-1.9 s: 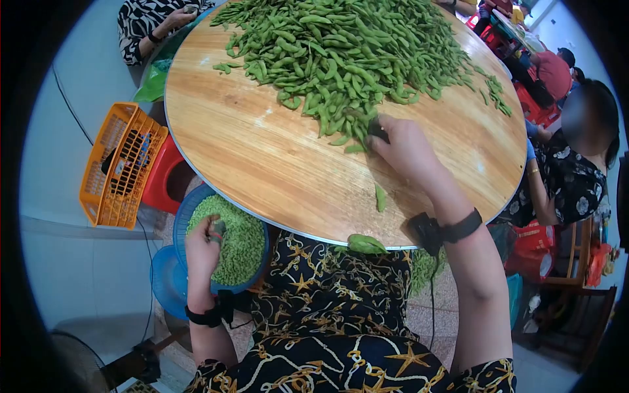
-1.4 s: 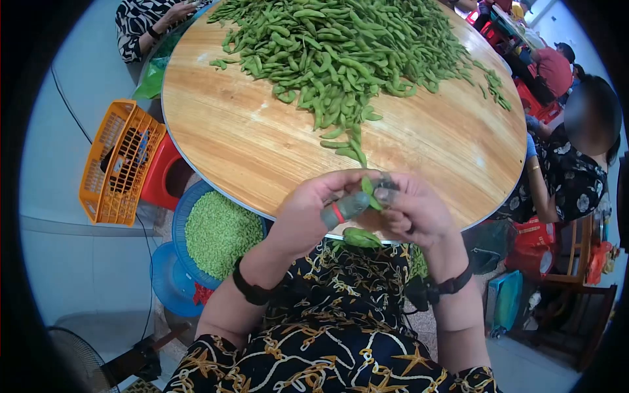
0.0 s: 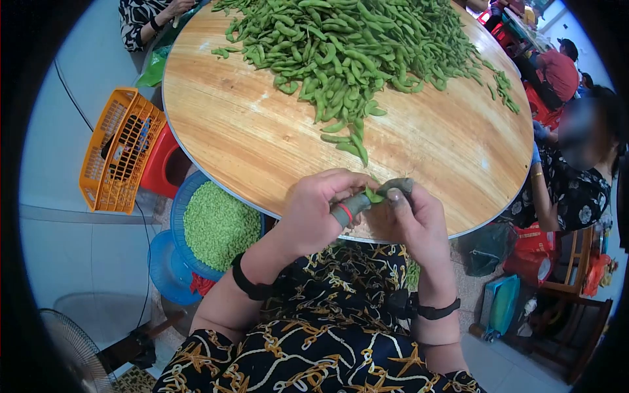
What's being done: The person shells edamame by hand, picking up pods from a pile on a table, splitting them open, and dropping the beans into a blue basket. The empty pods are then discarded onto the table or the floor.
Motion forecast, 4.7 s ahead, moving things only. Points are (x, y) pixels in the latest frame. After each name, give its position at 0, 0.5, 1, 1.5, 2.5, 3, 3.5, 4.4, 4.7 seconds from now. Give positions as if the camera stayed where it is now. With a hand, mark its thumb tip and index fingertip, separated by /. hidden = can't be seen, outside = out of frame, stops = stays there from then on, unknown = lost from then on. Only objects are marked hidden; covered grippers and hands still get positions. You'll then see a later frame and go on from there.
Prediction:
green edamame pod: (374, 195) (374, 184) (358, 184) (379, 193) hidden hidden hidden hidden hidden
long green edamame pod: (361, 150) (361, 150) (361, 150) (361, 150) (353, 184) (356, 196) (355, 188) (352, 221) hidden
left hand: (366, 211)/(375, 188) (362, 204)/(369, 186) (352, 186)/(361, 168) (316, 176)/(330, 153) (355, 194)/(349, 187) (363, 212)/(357, 196) (359, 207)/(360, 187) (352, 204)/(352, 196) (300, 168)/(313, 155)
right hand: (385, 197)/(381, 203) (377, 182)/(372, 193) (372, 170)/(373, 182) (395, 165)/(397, 169) (367, 206)/(361, 221) (371, 209)/(364, 214) (370, 205)/(369, 207) (359, 211)/(361, 222) (349, 161)/(363, 162)

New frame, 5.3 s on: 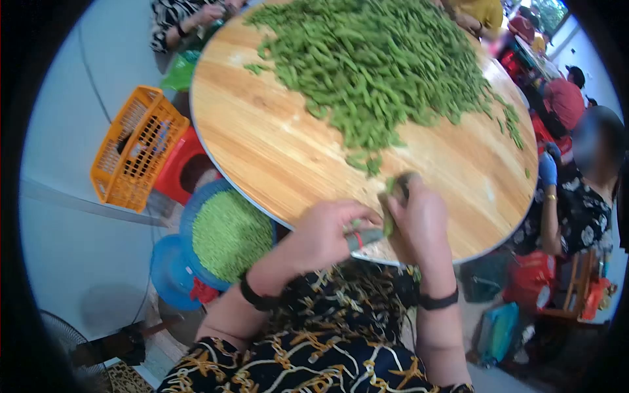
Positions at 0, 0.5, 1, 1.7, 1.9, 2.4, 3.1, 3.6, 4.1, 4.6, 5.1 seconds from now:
green edamame pod: (390, 187) (386, 192) (381, 199) (371, 227) hidden hidden hidden hidden hidden hidden hidden
left hand: (377, 236)/(377, 224) (381, 232)/(401, 205) (375, 207)/(375, 199) (363, 208)/(363, 208) (373, 215)/(372, 203) (358, 221)/(374, 214) (366, 192)/(372, 180) (363, 198)/(367, 187) (347, 192)/(353, 189) (347, 198)/(353, 194) (357, 208)/(359, 190)
right hand: (395, 193)/(407, 192) (398, 211)/(401, 213) (393, 216)/(387, 224) (386, 225)/(383, 239) (389, 217)/(381, 223) (390, 171)/(389, 161) (385, 201)/(390, 199) (383, 216)/(395, 210) (384, 218)/(371, 231) (378, 224)/(376, 234) (394, 214)/(392, 219)

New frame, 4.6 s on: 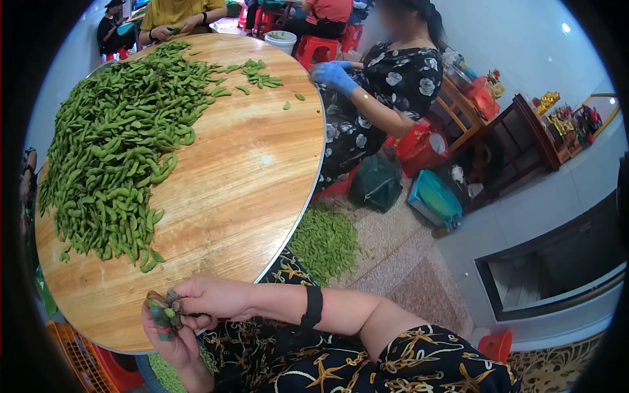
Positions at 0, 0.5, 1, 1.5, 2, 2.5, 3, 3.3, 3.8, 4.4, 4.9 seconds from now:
green edamame pod: (148, 265) (148, 265) (148, 265) (148, 265) (148, 265) (148, 265) (152, 289) (155, 304) (154, 298) (187, 301) (185, 290)
left hand: (153, 308)/(155, 299) (170, 302)/(159, 289) (185, 302)/(162, 285) (186, 302)/(177, 294) (169, 307)/(166, 301) (162, 383)/(157, 379) (166, 312)/(155, 302) (169, 307)/(165, 302) (166, 307)/(159, 295) (160, 310)/(169, 302) (181, 305)/(174, 298)
right hand: (177, 308)/(183, 316) (180, 288)/(188, 288) (176, 292)/(181, 280) (172, 276)/(173, 283) (167, 280)/(172, 284) (150, 270)/(149, 258) (168, 295)/(176, 289) (171, 292)/(177, 293) (176, 303)/(183, 313) (186, 304)/(182, 311) (187, 295)/(192, 304)

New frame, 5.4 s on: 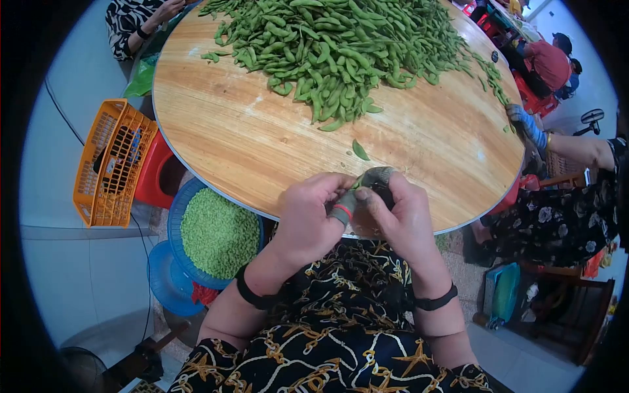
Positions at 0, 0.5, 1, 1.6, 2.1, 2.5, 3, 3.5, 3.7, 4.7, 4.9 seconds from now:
green edamame pod: (356, 184) (359, 192) (356, 206) (361, 212) hidden hidden hidden hidden hidden hidden hidden
green edamame pod: hidden hidden hidden hidden (385, 207) (385, 207) (356, 173) (344, 181) (335, 185) (350, 208) hidden
left hand: (345, 194)/(352, 188) (350, 207)/(356, 193) (348, 204)/(354, 187) (346, 217)/(347, 200) (216, 246)/(214, 234) (296, 220)/(303, 203) (363, 183)/(357, 181) (352, 181)/(348, 179) (346, 181)/(341, 180) (352, 211)/(352, 188) (353, 215)/(344, 174)
right hand: (367, 192)/(369, 188) (369, 184)/(366, 188) (366, 201)/(365, 210) (373, 195)/(366, 202) (379, 113)/(384, 107) (385, 149)/(392, 147) (386, 186)/(374, 197) (370, 195)/(369, 209) (365, 197)/(366, 210) (368, 139)/(379, 136) (363, 195)/(372, 194)

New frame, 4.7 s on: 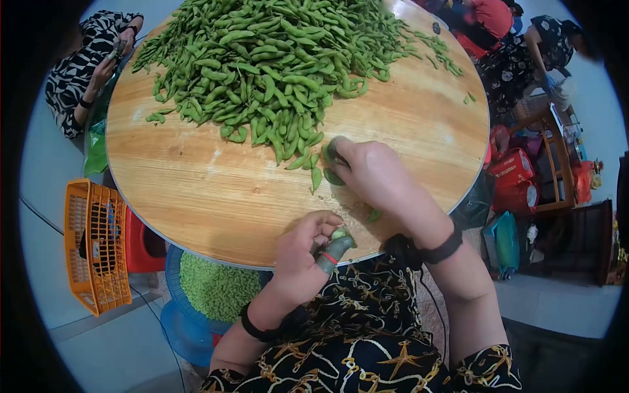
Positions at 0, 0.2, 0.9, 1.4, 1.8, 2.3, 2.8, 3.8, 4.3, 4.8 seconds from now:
green edamame pod: hidden hidden hidden (365, 195) (372, 205) (355, 212) (349, 223) hidden hidden hidden
green edamame pod: hidden hidden hidden (304, 178) (304, 178) (304, 178) (304, 178) (297, 177) (310, 220) (319, 236)
left hand: (343, 242)/(336, 221) (345, 246)/(325, 210) (292, 230)/(294, 219) (309, 231)/(311, 216) (325, 235)/(335, 212) (362, 225)/(359, 213) (343, 230)/(339, 236) (342, 258)/(347, 246) (295, 216)/(294, 208) (306, 230)/(307, 226)
right hand: (337, 165)/(347, 158) (350, 229)/(358, 223) (342, 230)/(333, 220) (372, 186)/(368, 173) (385, 196)/(395, 186) (381, 224)/(380, 223) (368, 237)/(361, 250) (311, 187)/(316, 176) (333, 226)/(331, 229) (348, 237)/(346, 254)

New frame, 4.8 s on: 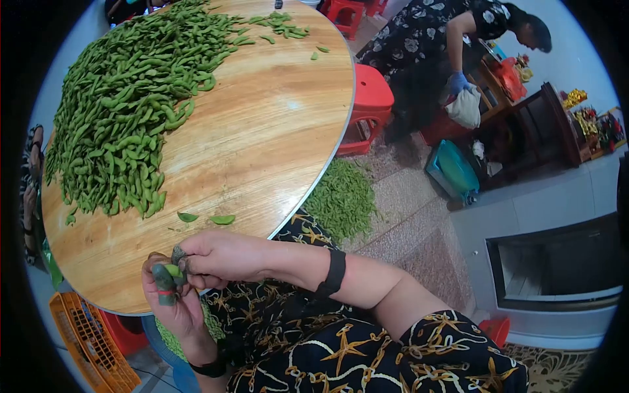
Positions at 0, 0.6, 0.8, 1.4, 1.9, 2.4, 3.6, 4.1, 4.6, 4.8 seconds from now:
green edamame pod: (222, 219) (222, 219) (222, 219) (222, 219) (222, 219) (222, 219) hidden (191, 233) (192, 247) (193, 246)
left hand: (158, 270)/(161, 265) (176, 270)/(167, 254) (181, 275)/(174, 256) (179, 269)/(174, 255) (177, 270)/(173, 267) (171, 271)/(169, 268) (168, 262)/(173, 263) (181, 260)/(174, 238) (178, 257)/(174, 256) (184, 260)/(181, 258)
right hand: (183, 263)/(191, 278) (182, 259)/(193, 266) (162, 210)/(169, 202) (189, 256)/(201, 270) (196, 264)/(198, 277) (190, 262)/(197, 279) (163, 209)/(168, 207) (184, 234)/(194, 244) (190, 254)/(202, 272) (191, 257)/(195, 270)

